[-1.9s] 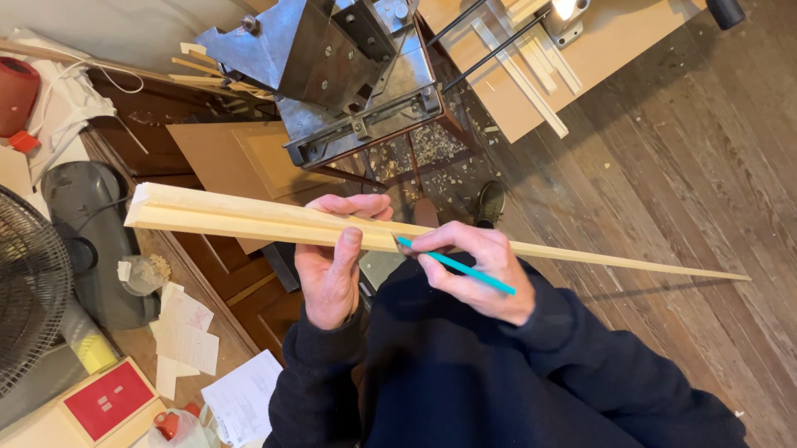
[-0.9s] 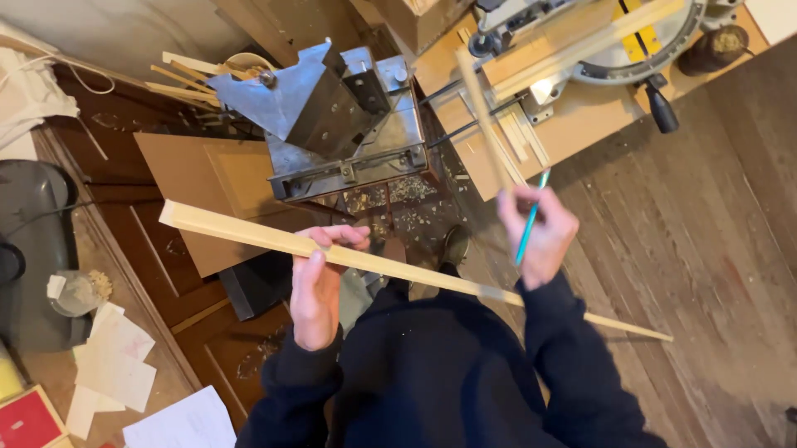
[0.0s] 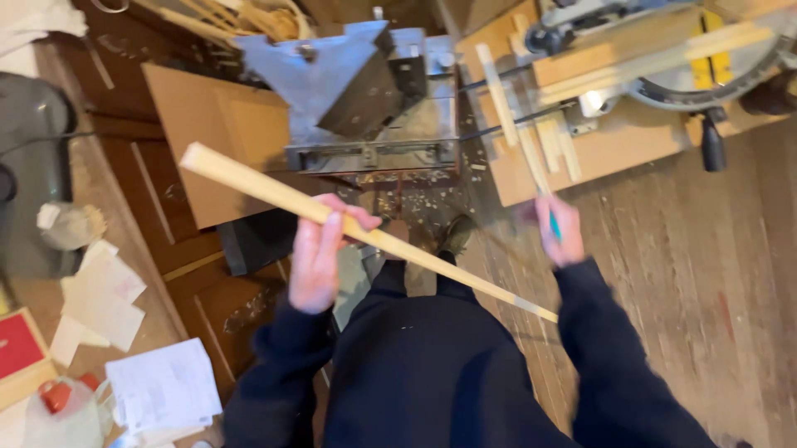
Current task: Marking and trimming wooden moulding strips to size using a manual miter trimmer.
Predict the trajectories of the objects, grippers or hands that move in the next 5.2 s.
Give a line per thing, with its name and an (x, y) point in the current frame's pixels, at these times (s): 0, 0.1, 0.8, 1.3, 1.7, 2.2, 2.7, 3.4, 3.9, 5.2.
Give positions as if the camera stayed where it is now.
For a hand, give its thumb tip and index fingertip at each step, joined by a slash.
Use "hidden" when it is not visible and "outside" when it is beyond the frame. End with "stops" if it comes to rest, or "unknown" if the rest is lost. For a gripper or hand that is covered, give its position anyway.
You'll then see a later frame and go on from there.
teal pencil: (553, 221) (534, 262) (549, 273) (561, 188) (564, 158) (574, 158) (581, 131) (582, 123) (577, 131) outside
long wooden moulding strip: (380, 240) (381, 240) (399, 226) (410, 163) (447, 142) (453, 131) (446, 130) (458, 127) (477, 134) (565, 184)
left hand: (327, 215)/(338, 206) (327, 214)/(338, 204) (225, 169)/(223, 156) (260, 151)/(262, 133) (287, 154)/(293, 134) (294, 150)/(298, 135) (294, 151)/(301, 136) (309, 159)/(310, 141) (321, 160)/(320, 149) (393, 205)/(391, 197)
right hand: (548, 190)/(531, 199) (524, 244)/(513, 249) (522, 267)/(528, 251) (533, 182)/(537, 172) (544, 159)/(549, 151) (552, 143)/(559, 133) (557, 135)/(567, 128) (553, 128)/(568, 124) (553, 136)/(564, 130) (759, 61)/outside

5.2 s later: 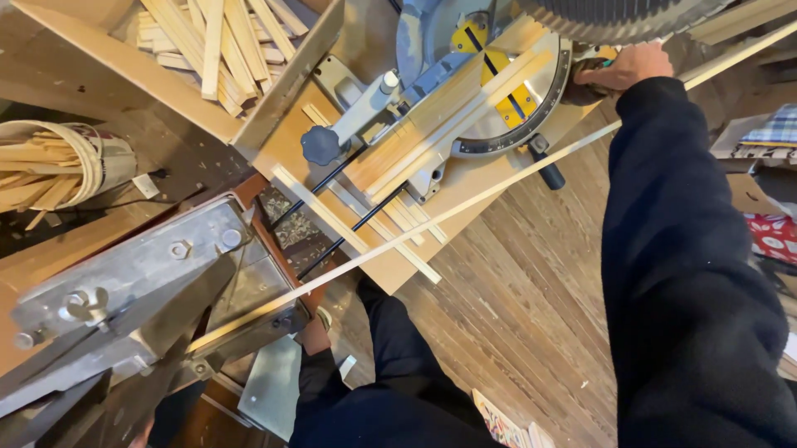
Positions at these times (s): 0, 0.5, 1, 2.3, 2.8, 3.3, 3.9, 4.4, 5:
teal pencil: (606, 63) (716, 197) (383, 328) (353, 348) (338, 335) (347, 346) (336, 323) (338, 318) (331, 317)
long wooden moulding strip: (461, 208) (472, 224) (384, 292) (345, 320) (341, 319) (344, 316) (355, 306) (382, 289) (384, 291)
left hand: (312, 303)/(305, 295) (309, 313)/(308, 296) (233, 366)/(227, 349) (218, 383)/(208, 369) (214, 381)/(206, 365) (212, 380)/(203, 364) (210, 380)/(206, 363) (228, 373)/(225, 358) (218, 371)/(211, 356)
right hand: (581, 83)/(630, 68) (660, 154)/(655, 162) (371, 311)/(357, 295) (335, 331)/(325, 322) (321, 332)/(314, 321) (329, 328)/(315, 319) (323, 330)/(314, 319) (323, 321)/(313, 307) (309, 333)/(308, 317)

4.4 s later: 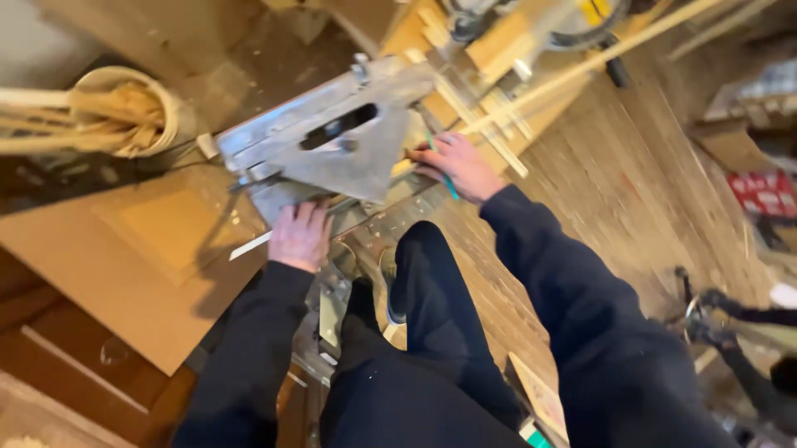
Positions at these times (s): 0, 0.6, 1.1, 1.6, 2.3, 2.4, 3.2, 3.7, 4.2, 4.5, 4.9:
teal pencil: (441, 165) (439, 157) (459, 157) (629, 120) (638, 108) (641, 130) (477, 150) (686, 124) (655, 119) (648, 118) (646, 163)
long wooden moulding strip: (492, 118) (497, 116) (517, 115) (626, 66) (630, 59) (631, 71) (631, 71) (631, 71) (635, 61) (632, 53) (615, 122)
short mitred wooden moulding piece: hidden hidden hidden (295, 223) (280, 233) (279, 236) (286, 294) (315, 280) (308, 283) (318, 286) (327, 286)
left hand: (331, 229)/(331, 212) (329, 217)/(328, 196) (327, 218)/(326, 198) (326, 219)/(322, 199) (321, 225)/(313, 211) (317, 226)/(313, 214) (333, 295)/(345, 282) (341, 297)/(356, 269) (306, 299)/(322, 284) (318, 303)/(331, 281) (366, 296)/(369, 274)
right hand: (425, 172)/(418, 156) (418, 174)/(418, 158) (440, 167)/(443, 154) (590, 126)/(594, 116) (602, 109)/(618, 99) (597, 118)/(624, 106) (460, 133)/(451, 135) (630, 119)/(661, 100) (606, 125)/(613, 106) (605, 128)/(610, 109) (603, 146)/(603, 128)

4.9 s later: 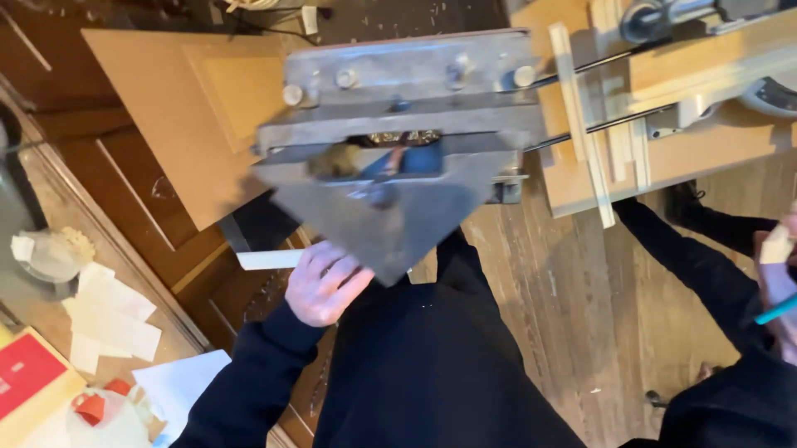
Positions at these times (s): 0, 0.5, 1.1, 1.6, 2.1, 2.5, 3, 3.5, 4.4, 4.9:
teal pencil: (778, 310) (710, 421) hidden hidden hidden hidden hidden hidden (560, 179) (556, 189)
long wooden moulding strip: (778, 243) (788, 231) outside stops
short mitred wooden moulding piece: (318, 259) (295, 258) (258, 231) (256, 231) (310, 197) (326, 195) (331, 201) (329, 200) (335, 196) (337, 197)
left hand: (353, 286)/(365, 268) (332, 273)/(345, 255) (302, 234)/(301, 221) (289, 235)/(294, 221) (350, 207)/(362, 190) (366, 208)/(371, 192) (366, 213)/(374, 196) (369, 209)/(373, 192) (372, 212)/(378, 194) (370, 209)/(381, 192)
right hand: (737, 255)/(754, 235) (708, 431)/(705, 388) (550, 171)/(561, 156) (559, 179)/(568, 168) (565, 214)/(569, 205) (574, 232)/(574, 223) (577, 225)/(571, 217) (574, 165)/(562, 161) (554, 154)/(549, 161) (537, 160)/(552, 150)

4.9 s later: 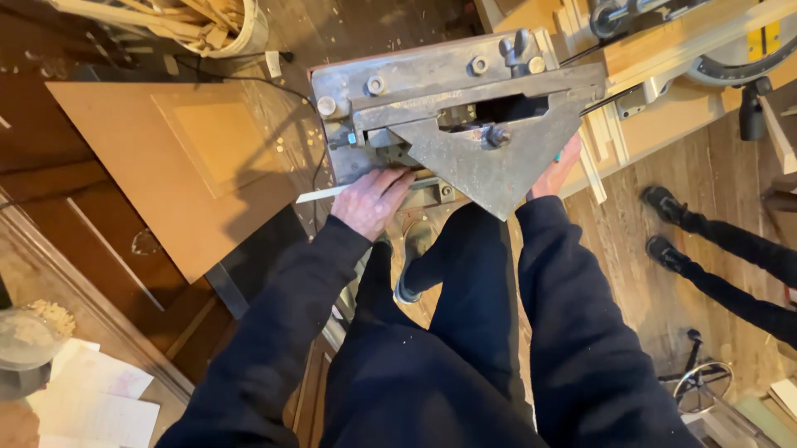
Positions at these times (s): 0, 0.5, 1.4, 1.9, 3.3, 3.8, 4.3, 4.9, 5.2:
right hand: (539, 130)/(548, 120) (564, 120)/(542, 128) (535, 136)/(553, 121) (541, 131)/(543, 128) (558, 121)/(544, 130) (560, 120)/(544, 131) (530, 134)/(550, 117) (535, 126)/(542, 115) (538, 123)/(540, 117)

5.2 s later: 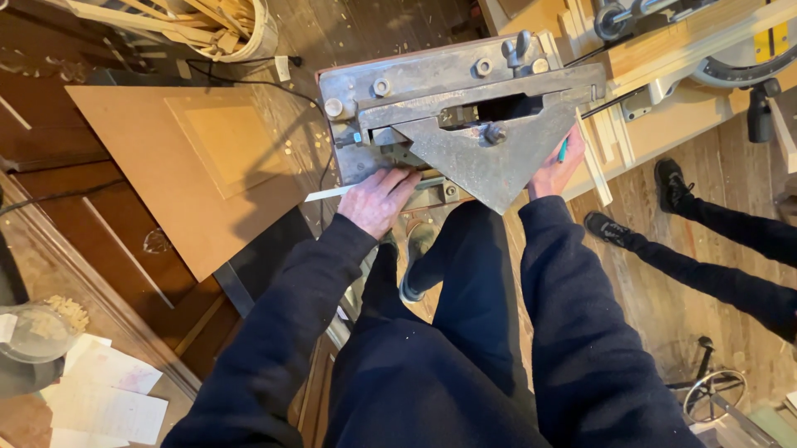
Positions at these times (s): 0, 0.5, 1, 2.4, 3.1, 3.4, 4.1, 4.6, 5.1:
teal pencil: (563, 149) (560, 146) (551, 145) (643, 290) (718, 379) (787, 245) (719, 222) outside outside
short wooden moulding template: (549, 52) (549, 52) hidden (615, 278) (658, 338) outside (730, 141) (789, 171) (768, 205)
short mitred wooden moulding piece: (371, 185) (369, 181) (364, 185) (482, 335) (593, 308) (775, 170) (675, 145) (718, 174) (698, 207)
left hand: (401, 194)/(415, 172) (398, 197)/(415, 176) (408, 194)/(415, 175) (477, 295)/(508, 264) (603, 274)/(626, 211) (793, 286)/outside (711, 228)/(726, 126) (744, 250)/(789, 157) (706, 277)/(757, 168)
right hand: (545, 122)/(548, 116) (566, 121)/(542, 128) (552, 121)/(550, 116) (612, 261)/(630, 237) (617, 348)/(596, 355) (670, 233)/(722, 201) (603, 215)/(648, 174) (664, 274)/(764, 258) (671, 290)/(766, 269)

